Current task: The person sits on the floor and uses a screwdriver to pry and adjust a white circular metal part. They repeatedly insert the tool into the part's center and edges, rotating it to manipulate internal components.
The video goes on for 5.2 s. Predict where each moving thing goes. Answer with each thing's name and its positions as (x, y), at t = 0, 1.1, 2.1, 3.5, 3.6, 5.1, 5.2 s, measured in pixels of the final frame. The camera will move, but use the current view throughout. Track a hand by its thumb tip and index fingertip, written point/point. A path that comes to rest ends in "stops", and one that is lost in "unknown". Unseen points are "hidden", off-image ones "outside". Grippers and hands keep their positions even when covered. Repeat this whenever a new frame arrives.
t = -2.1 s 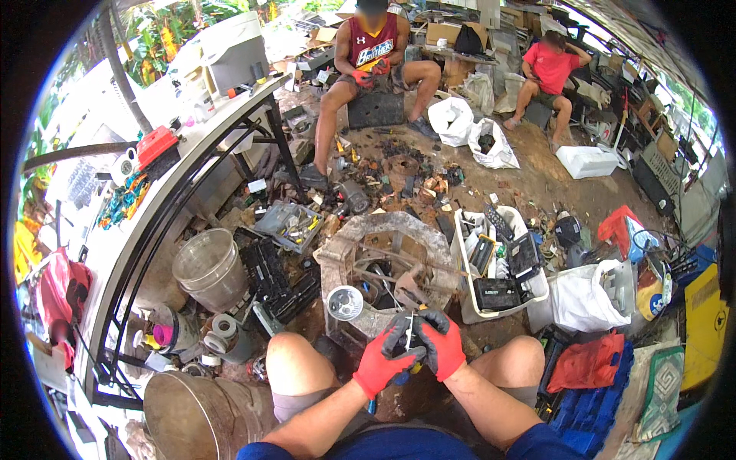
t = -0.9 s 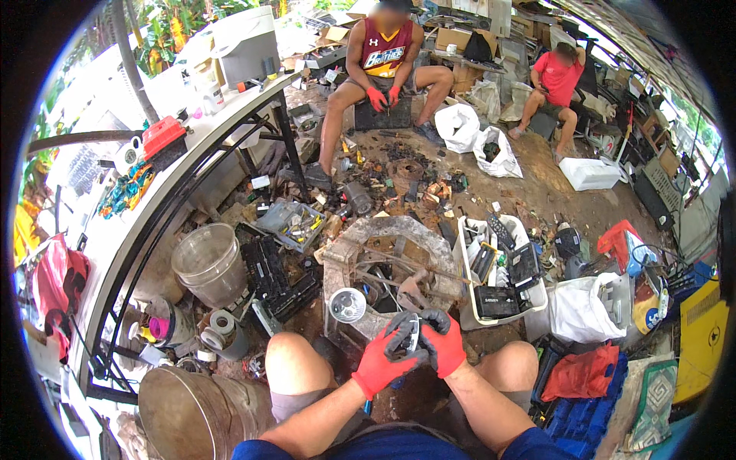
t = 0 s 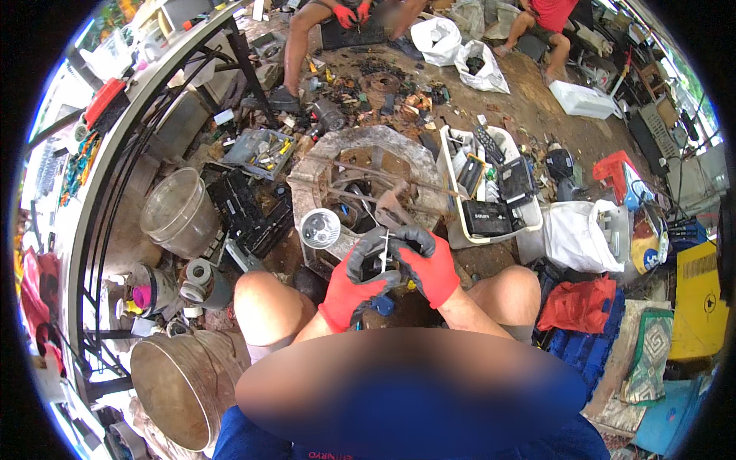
round metal plate with pins: (385, 252) (376, 261) (382, 267) (377, 272) (378, 273) (386, 271) (389, 272)
yellow-handled screwdriver: (411, 284) hidden hidden hidden hidden (399, 295) (400, 294)
left hand: (391, 279)/(379, 235) (368, 256)/(376, 247) (371, 273)/(372, 247) (370, 269)/(367, 249) (372, 268)/(368, 248) (375, 270)/(375, 253) (376, 269)/(377, 253)
right hand: (397, 252)/(395, 239) (390, 263)/(388, 249) (391, 274)/(390, 260) (387, 272)/(388, 259) (388, 272)/(389, 259) (389, 260)/(389, 248) (392, 262)/(391, 250)

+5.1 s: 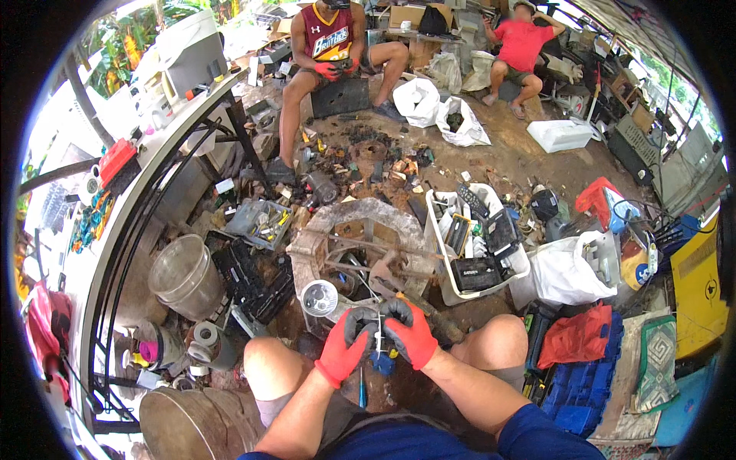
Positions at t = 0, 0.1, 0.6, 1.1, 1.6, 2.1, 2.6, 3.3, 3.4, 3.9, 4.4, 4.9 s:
round metal plate with pins: (379, 332) (382, 334) (378, 338) (376, 344) (387, 334) (377, 333) (342, 353) (320, 362) stops
yellow-handled screwdriver: (393, 353) (394, 352) (391, 356) (393, 354) (395, 353) (396, 352) (419, 408) (407, 404) (402, 402) (379, 378) (380, 378) (386, 376)
left hand: (370, 332)/(369, 318) (370, 332)/(371, 317) (367, 334)/(368, 324) (364, 332)/(364, 323) (366, 326)/(373, 318) (364, 327)/(367, 315) (317, 340)/(341, 327) (327, 357)/(325, 342) (319, 355)/(320, 341) (305, 350)/(313, 337) (299, 359)/(317, 334) (315, 351)/(325, 340)
right hand: (382, 323)/(381, 312) (384, 324)/(383, 313) (381, 331)/(385, 328) (378, 334)/(382, 330) (392, 322)/(387, 316) (383, 326)/(381, 318) (416, 375)/(403, 370) (419, 420)/(396, 378) (407, 416)/(391, 380) (384, 393)/(377, 364) (382, 393)/(378, 364) (385, 385)/(378, 374)

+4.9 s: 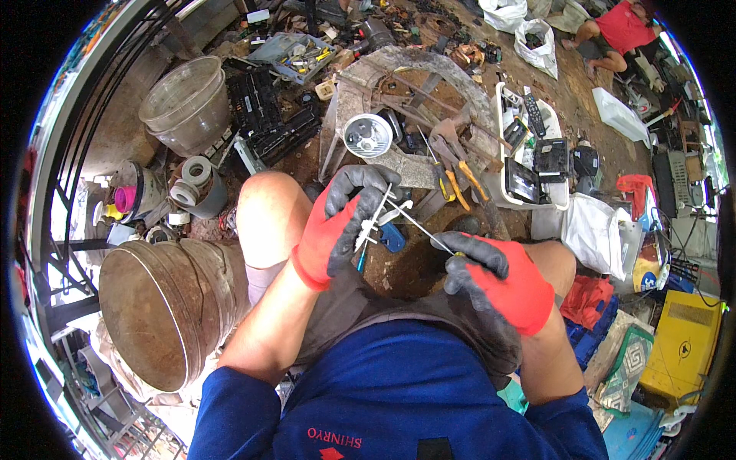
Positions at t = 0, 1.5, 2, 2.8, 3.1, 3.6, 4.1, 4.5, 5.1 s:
round metal plate with pins: (374, 216) (370, 207) (359, 195) (378, 200) (380, 201) (379, 203) (386, 206) (383, 208) (392, 201)
yellow-handled screwdriver: (458, 255) (441, 223) (431, 208) (425, 211) (425, 209) (419, 207) (420, 207) (420, 204) (421, 199)
left hand: (371, 196)/(385, 184) (365, 187)/(372, 184) (356, 180)/(361, 174) (375, 181)/(377, 181) (375, 183)/(377, 180) (372, 189)/(376, 184) (379, 188)/(382, 184) (379, 191)/(381, 184) (404, 197)/(404, 187)
right hand: (458, 267)/(444, 250) (443, 241)/(443, 219) (430, 221)/(433, 199) (428, 219)/(432, 207) (426, 217)/(433, 194) (421, 217)/(426, 205) (420, 216)/(425, 204) (422, 213)/(430, 191) (422, 209)/(427, 190)

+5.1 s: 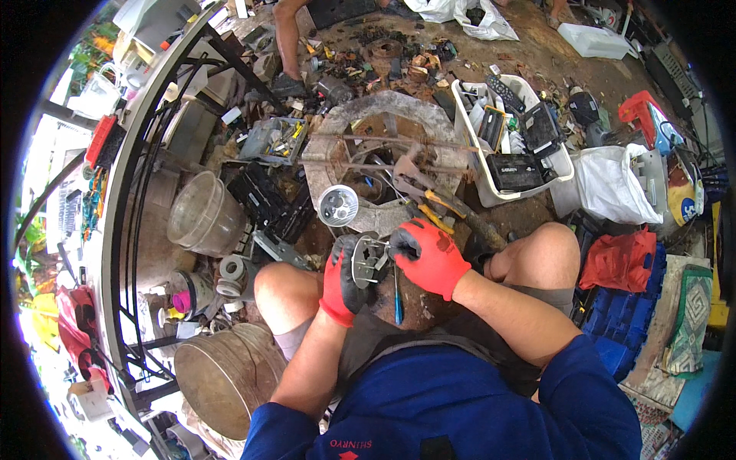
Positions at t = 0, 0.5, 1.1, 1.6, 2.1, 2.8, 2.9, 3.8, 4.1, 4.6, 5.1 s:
round metal plate with pins: (366, 260) (362, 261) (338, 255) (323, 269) (317, 270) (371, 282) (374, 277) (391, 262) stops
yellow-handled screwdriver: (393, 246) hidden hidden hidden hidden (438, 288) (442, 292) (455, 292) stops
left hand: (372, 254)/(375, 242) (381, 263)/(376, 248) (354, 256)/(351, 237) (333, 267)/(333, 246) (313, 268)/(323, 246) (367, 278)/(372, 264) (336, 260)/(340, 251) outside outside outside outside
right hand: (398, 254)/(397, 236) (396, 249)/(392, 231) (397, 231)/(393, 217) (391, 221)/(390, 202) (388, 224)/(383, 204) (393, 268)/(386, 260) (403, 261)/(396, 254) (418, 252)/(419, 252) (420, 253)/(419, 252) (420, 251)/(417, 248) (418, 247)/(413, 243)

